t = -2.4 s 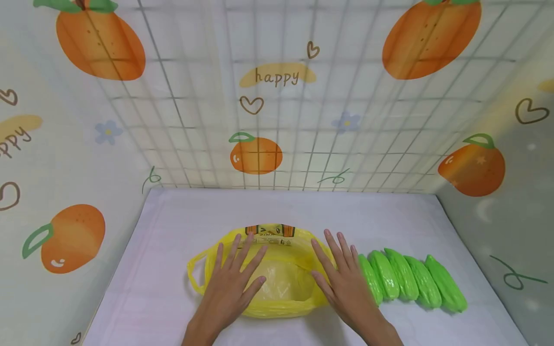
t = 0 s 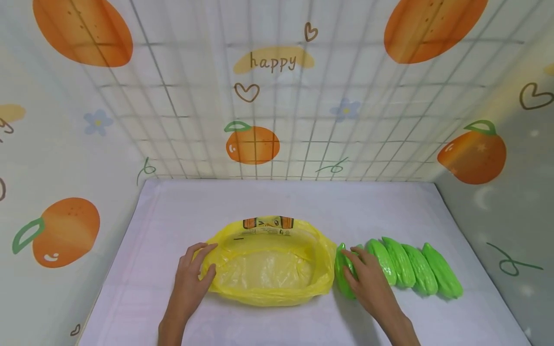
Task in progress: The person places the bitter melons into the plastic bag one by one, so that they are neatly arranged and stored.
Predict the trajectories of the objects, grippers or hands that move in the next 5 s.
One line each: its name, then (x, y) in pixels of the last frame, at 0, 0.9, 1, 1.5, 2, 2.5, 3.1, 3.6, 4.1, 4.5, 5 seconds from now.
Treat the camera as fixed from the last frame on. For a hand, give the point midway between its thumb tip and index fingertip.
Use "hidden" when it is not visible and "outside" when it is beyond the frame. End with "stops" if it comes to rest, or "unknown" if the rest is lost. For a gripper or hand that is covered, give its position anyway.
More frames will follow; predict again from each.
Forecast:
green bitter melon: (345, 271) (345, 272) (345, 272) (343, 273) (342, 274) (346, 272) (349, 267) (350, 262) (344, 258) (333, 255) (319, 255)
right hand: (357, 255) (352, 254) (351, 255) (350, 255) (349, 256) (353, 253) (357, 249) (359, 243) (354, 238) (343, 237) (328, 237)

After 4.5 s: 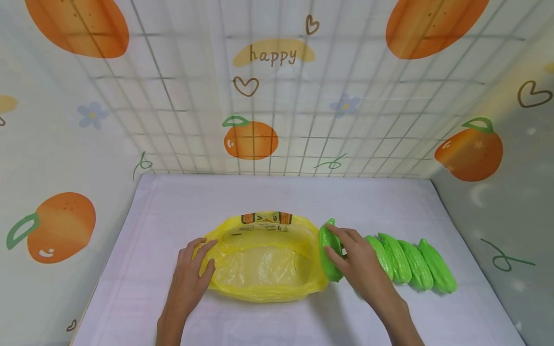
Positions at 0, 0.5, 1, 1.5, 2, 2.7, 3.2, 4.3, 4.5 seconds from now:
green bitter melon: (331, 251) (317, 250) (302, 252) (291, 252) (278, 252) (258, 255) (245, 254) (230, 253) (228, 253)
right hand: (341, 233) (326, 233) (311, 235) (299, 235) (287, 236) (269, 239) (257, 237) (246, 239) (244, 239)

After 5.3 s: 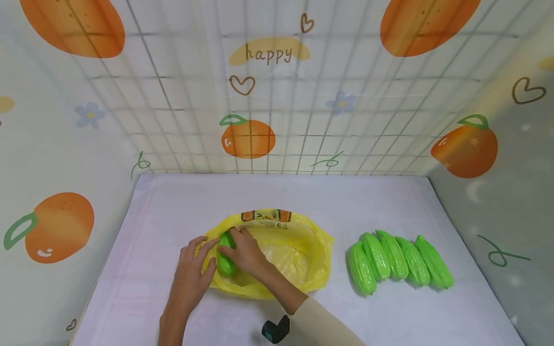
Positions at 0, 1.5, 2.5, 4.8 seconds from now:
right hand: (242, 239) (283, 232) (365, 248) (364, 251)

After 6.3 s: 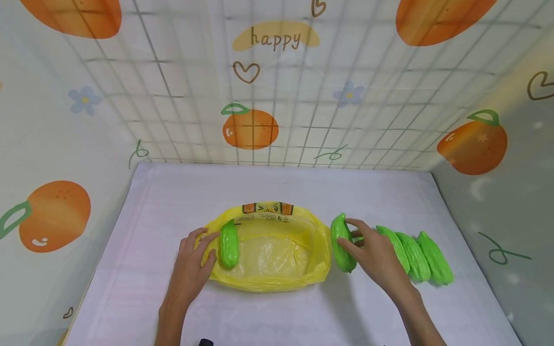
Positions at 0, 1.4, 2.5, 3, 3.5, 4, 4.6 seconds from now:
green bitter melon: (343, 243) (280, 242) (249, 239) (246, 243) stops
right hand: (355, 226) (292, 227) (265, 224) (263, 227) (263, 229) (265, 229) (277, 233)

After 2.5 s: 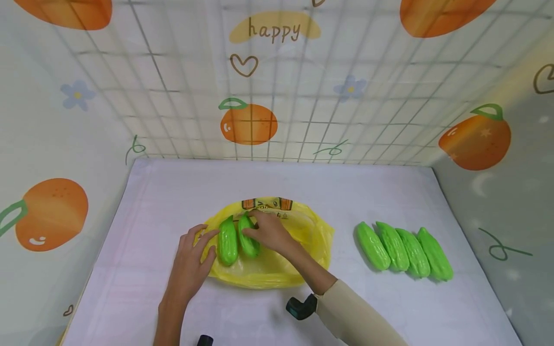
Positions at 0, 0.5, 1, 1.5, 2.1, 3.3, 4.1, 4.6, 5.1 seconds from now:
right hand: (264, 221) (262, 224) (262, 226) (264, 225) (276, 230) (365, 231) (389, 229) (391, 231) (380, 232)

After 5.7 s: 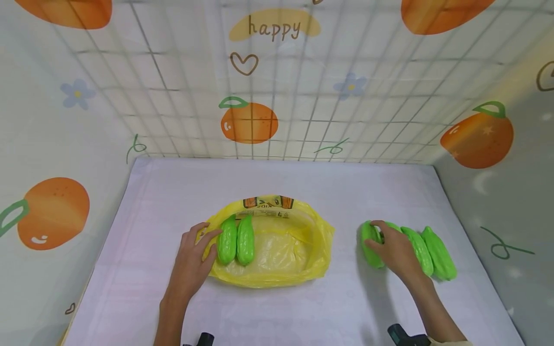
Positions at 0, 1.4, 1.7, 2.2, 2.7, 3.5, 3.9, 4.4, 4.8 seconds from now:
green bitter melon: (372, 245) (368, 240) (364, 237) (357, 231) (350, 228) (329, 227) (312, 228) (292, 231) (279, 232)
right hand: (382, 230) (377, 225) (375, 222) (369, 215) (362, 213) (341, 211) (324, 214) (304, 216) (292, 218)

